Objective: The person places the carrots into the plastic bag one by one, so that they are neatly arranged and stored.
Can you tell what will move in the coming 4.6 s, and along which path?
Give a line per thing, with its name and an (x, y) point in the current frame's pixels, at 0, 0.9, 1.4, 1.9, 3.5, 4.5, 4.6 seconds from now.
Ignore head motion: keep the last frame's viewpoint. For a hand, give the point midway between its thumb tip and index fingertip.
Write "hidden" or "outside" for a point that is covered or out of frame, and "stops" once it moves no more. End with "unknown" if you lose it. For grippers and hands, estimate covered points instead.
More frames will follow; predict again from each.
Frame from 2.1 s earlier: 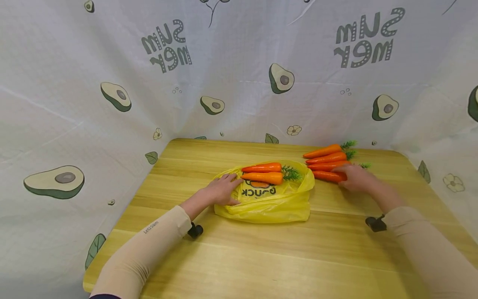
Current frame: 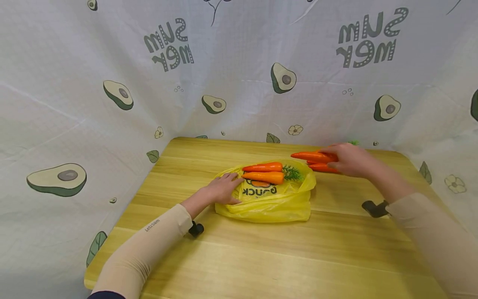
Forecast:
red-orange carrot with green top: (314, 157) (282, 165) (270, 169) (265, 179) (265, 183) stops
right hand: (334, 160) (301, 168) (290, 173) (282, 181) (284, 186) (287, 175) (289, 173)

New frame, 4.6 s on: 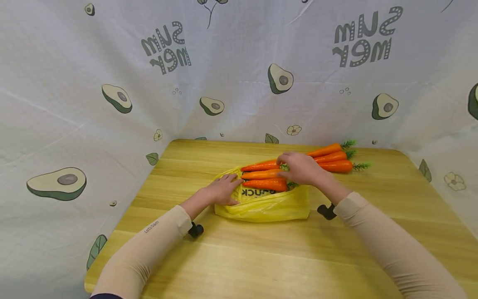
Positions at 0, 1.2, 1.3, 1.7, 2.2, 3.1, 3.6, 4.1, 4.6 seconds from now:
red-orange carrot with green top: (335, 166) (335, 166) (335, 166) (318, 168) (320, 167) (319, 170) (315, 165) (308, 159) (295, 158)
right hand: (287, 173) (329, 157) (331, 159) (337, 163) (343, 167) (346, 171) (343, 167) (337, 161) (323, 161)

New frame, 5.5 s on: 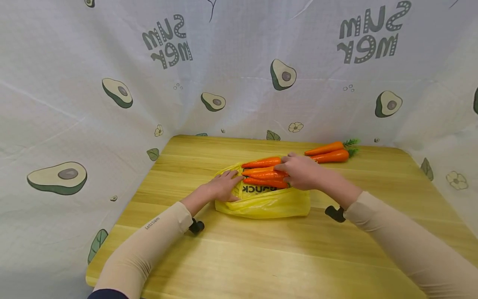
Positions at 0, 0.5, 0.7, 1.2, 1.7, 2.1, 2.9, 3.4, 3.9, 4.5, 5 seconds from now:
red-orange carrot with green top: (267, 174) (261, 182) (259, 189) (261, 191) (265, 190) (267, 190) (268, 190) (268, 190) (268, 192) stops
right hand: (289, 178) (279, 185) (275, 189) (282, 194) (288, 195) (293, 195) (292, 194) (292, 195) (293, 198) (294, 197) (297, 190)

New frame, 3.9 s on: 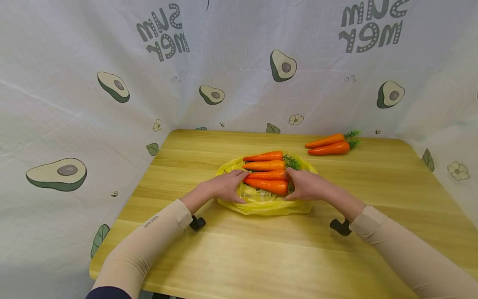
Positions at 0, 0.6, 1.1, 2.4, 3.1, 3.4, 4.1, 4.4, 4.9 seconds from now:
right hand: (294, 192) (294, 191) (298, 184) (332, 151) (341, 152) (343, 155) (351, 158) stops

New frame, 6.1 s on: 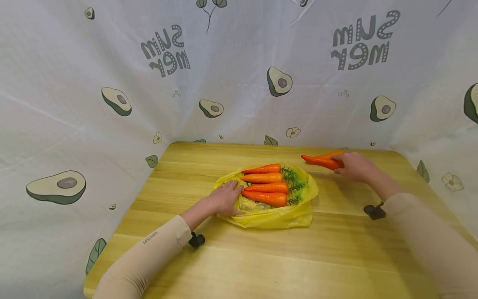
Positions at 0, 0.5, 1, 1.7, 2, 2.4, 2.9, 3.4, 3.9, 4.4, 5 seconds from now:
red-orange carrot with green top: (324, 163) (313, 161) (292, 168) (272, 183) (265, 191) (263, 198) (264, 204) stops
right hand: (342, 168) (331, 165) (311, 172) (290, 186) (285, 194) (284, 202) (284, 207) (286, 212) (287, 212) (282, 212) (282, 208)

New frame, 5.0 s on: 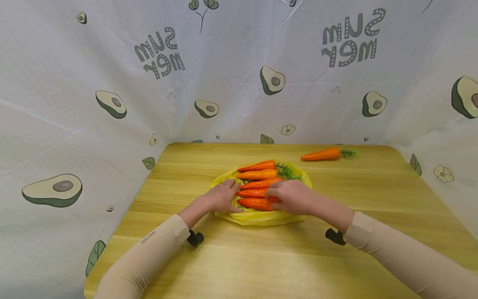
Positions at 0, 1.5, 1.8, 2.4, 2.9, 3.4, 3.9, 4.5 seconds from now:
right hand: (278, 204) (323, 155) (327, 155) (335, 157) (335, 158) stops

